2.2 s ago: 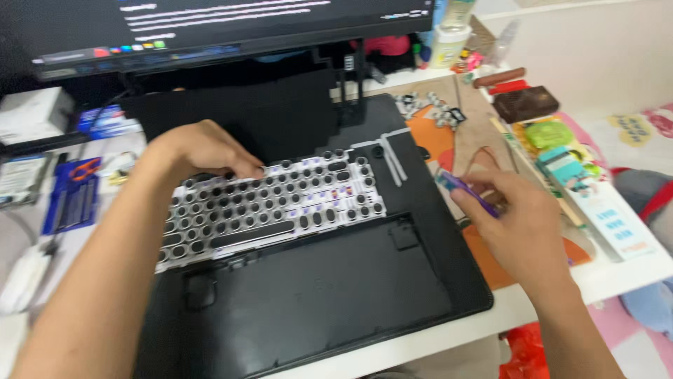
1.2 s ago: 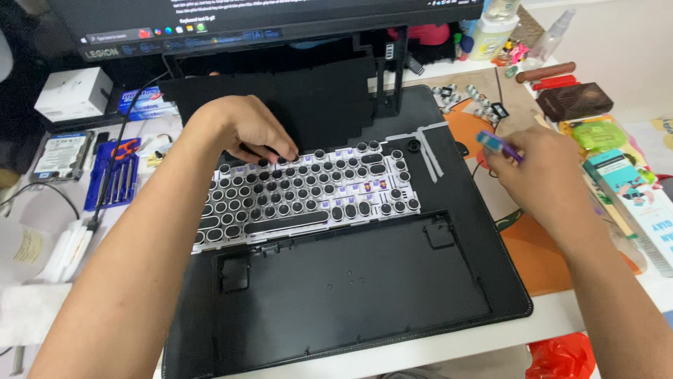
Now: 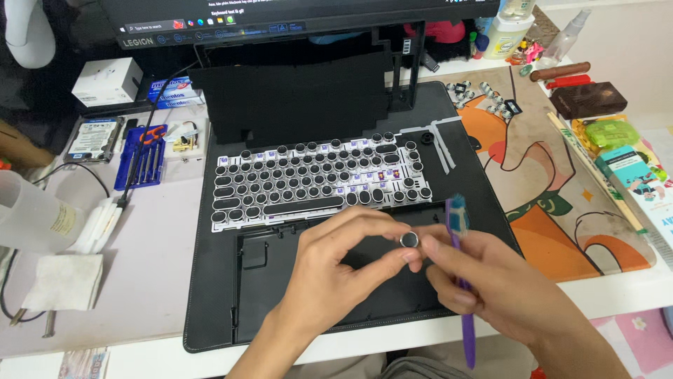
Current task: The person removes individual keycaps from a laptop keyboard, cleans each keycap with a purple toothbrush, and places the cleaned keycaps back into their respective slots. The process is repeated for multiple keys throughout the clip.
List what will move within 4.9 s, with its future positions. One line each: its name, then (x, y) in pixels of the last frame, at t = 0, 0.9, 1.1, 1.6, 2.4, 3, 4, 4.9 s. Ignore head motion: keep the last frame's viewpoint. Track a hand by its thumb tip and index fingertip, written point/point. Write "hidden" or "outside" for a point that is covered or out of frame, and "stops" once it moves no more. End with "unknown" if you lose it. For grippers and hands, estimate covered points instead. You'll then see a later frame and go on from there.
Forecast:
purple toothbrush: (463, 282) (454, 264) (465, 257) (470, 252) (463, 260) (463, 257) (488, 247) (458, 283)
round black keycap: (409, 240) (400, 253) (398, 256) (397, 247) hidden hidden (394, 242) (398, 253)
left hand: (414, 252)/(404, 234) (408, 275)/(403, 251) (406, 272)/(402, 251) (400, 261)/(400, 239) (407, 266)/(407, 239) (408, 266)/(402, 224) (402, 261)/(390, 212) (392, 262)/(398, 205)
right hand: (425, 243)/(406, 258) (410, 266)/(412, 255) (418, 253)/(422, 244) (424, 247)/(425, 242) (417, 254)/(418, 248) (418, 251)/(417, 245) (440, 235)/(443, 232) (406, 267)/(400, 243)

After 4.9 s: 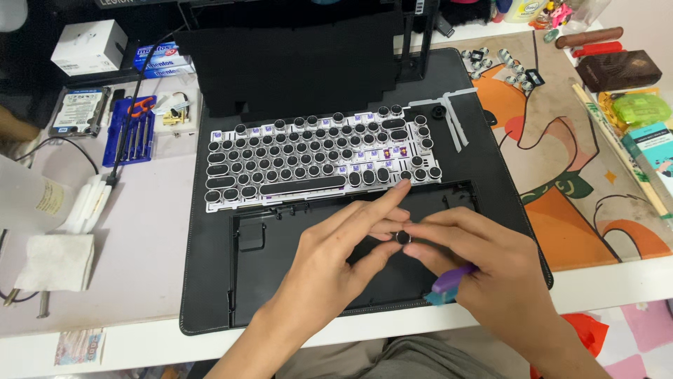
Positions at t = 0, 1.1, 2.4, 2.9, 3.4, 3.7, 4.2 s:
purple toothbrush: (468, 272) (446, 191) (425, 147) (444, 155) (582, 107) (567, 96) (559, 143)
round black keycap: (403, 238) (389, 175) (373, 153) stops
left hand: (397, 248)/(405, 187) (357, 219)/(364, 192) (333, 221)/(338, 198) (330, 219)/(336, 197) (335, 218)/(341, 191) (337, 222)/(343, 194) (360, 234)/(366, 199)
right hand: (411, 253)/(406, 227) (395, 187)/(390, 174) (385, 157)/(374, 154) (421, 160)/(383, 156) (546, 101)/(549, 102) (522, 89)/(537, 94) (496, 138)/(500, 135)

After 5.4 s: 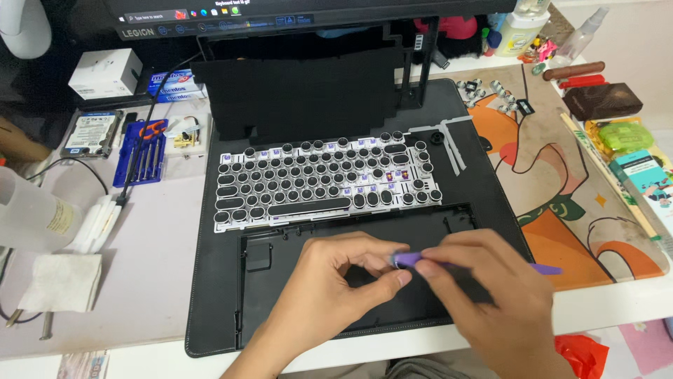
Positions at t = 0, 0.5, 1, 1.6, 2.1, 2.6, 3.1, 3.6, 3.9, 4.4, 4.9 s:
purple toothbrush: (475, 264) (480, 257) (471, 255) (464, 259) (481, 251) (484, 253) (473, 254) (485, 247) (478, 252) (464, 254) (456, 259)
left hand: (407, 276)/(412, 253) (399, 277)/(405, 250) (400, 272)/(407, 251) (401, 270)/(396, 227) (405, 271)/(389, 211) (403, 270)/(387, 208) (400, 266)/(388, 205) (410, 286)/(398, 214) (411, 285)/(406, 228) (414, 273)/(399, 252) (397, 265)/(388, 231)
right hand: (423, 259)/(429, 255) (423, 259)/(428, 254) (412, 265)/(412, 256) (418, 252)/(424, 252) (432, 241)/(437, 243) (426, 259)/(430, 253) (416, 264)/(421, 257) (425, 252)/(428, 247) (428, 252)/(430, 246) (429, 255)/(424, 245) (421, 256)/(420, 248)

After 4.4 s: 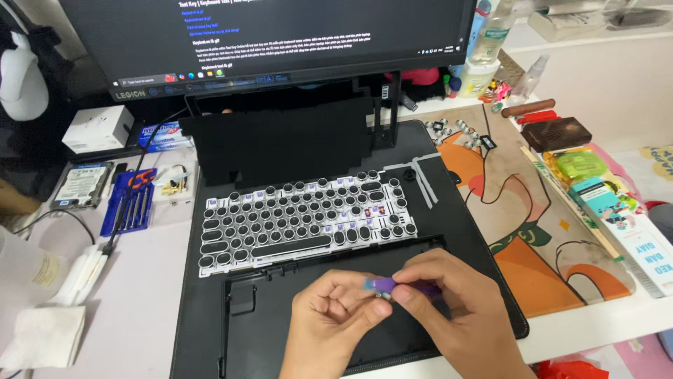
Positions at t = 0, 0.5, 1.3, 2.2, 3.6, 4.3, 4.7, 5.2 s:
purple toothbrush: (431, 287) (424, 293) (444, 317) (443, 318) (380, 226) (382, 230) (382, 234) (509, 166)
round black keycap: (384, 296) (384, 296) (383, 296) (374, 307) (316, 230) (313, 228) hidden hidden
left hand: (389, 309)/(374, 289) (373, 301)/(363, 268) (380, 299)/(381, 286) (375, 310)/(383, 308) (269, 262)/(274, 279) (320, 259)/(307, 224) (327, 256)/(317, 221) (329, 261)/(331, 227)
right hand: (399, 290)/(395, 281) (392, 292)/(391, 284) (378, 315)/(385, 287) (393, 326)/(387, 304) (343, 233)/(339, 233) (350, 238)/(330, 227) (352, 238)/(333, 232) (484, 143)/(478, 142)

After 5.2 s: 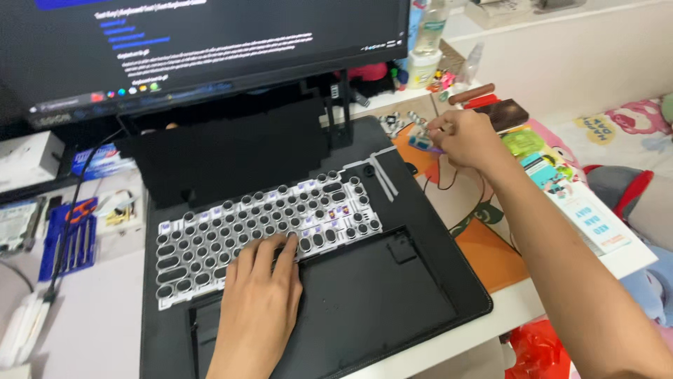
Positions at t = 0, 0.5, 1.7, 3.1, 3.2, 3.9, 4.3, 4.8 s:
purple toothbrush: (460, 152) (452, 153) (430, 275) (415, 280) (421, 280) (437, 278) (428, 283) (423, 293)
round black keycap: hidden hidden (318, 287) (338, 293) (343, 290) (351, 293) (351, 286) (353, 285)
left hand: (296, 271)/(295, 236) (296, 280)/(295, 237) (325, 290)/(309, 248) (355, 300)/(341, 261) (346, 298)/(341, 260) (361, 312)/(355, 279) (356, 303)/(349, 253) (356, 296)/(363, 269)
right hand: (434, 132)/(429, 132) (419, 138)/(421, 140) (403, 270)/(383, 260) (360, 296)/(356, 283) (366, 298)/(363, 287) (382, 284)/(382, 276) (384, 289)/(387, 278) (383, 297)/(385, 281)

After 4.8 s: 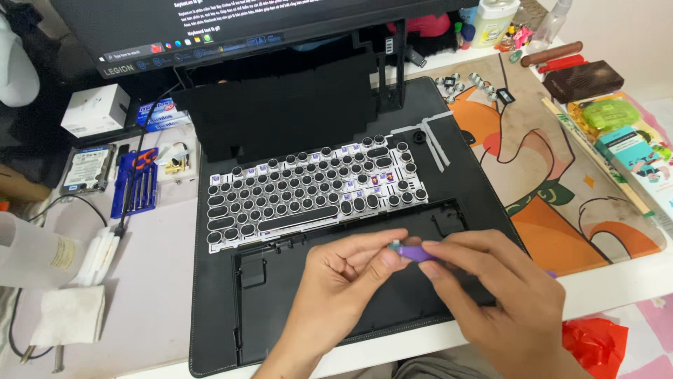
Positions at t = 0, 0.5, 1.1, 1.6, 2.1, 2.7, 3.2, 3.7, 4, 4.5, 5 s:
purple toothbrush: (473, 262) (514, 231) (515, 222) (521, 223) stops
round black keycap: (362, 178) (362, 178) (362, 178) (362, 178) (362, 178) (362, 178) (363, 176) (356, 176) (352, 176) (345, 176) (340, 177)
round black keycap: (395, 247) (376, 231) (376, 230) (387, 242) (382, 247) (392, 230) (402, 220) (389, 179) (386, 180) (364, 174) (360, 176)
left hand: (398, 258)/(407, 233) (374, 234)/(386, 219) (377, 239)/(382, 218) (385, 253)/(385, 223) (380, 259)/(384, 225) (349, 195)/(348, 179) (361, 188)/(362, 174) (345, 179)/(359, 179) (355, 187)/(357, 176) (344, 190)/(348, 175) (336, 192)/(343, 166)
right hand: (428, 261)/(432, 245) (454, 221)/(452, 206) (481, 198)/(476, 191) (412, 259)/(403, 239) (400, 260)/(388, 250) (402, 242)/(418, 234) (412, 233)/(423, 225) (391, 188)/(389, 178) (393, 186)/(383, 173) (369, 176)/(363, 176) (365, 181)/(365, 182)

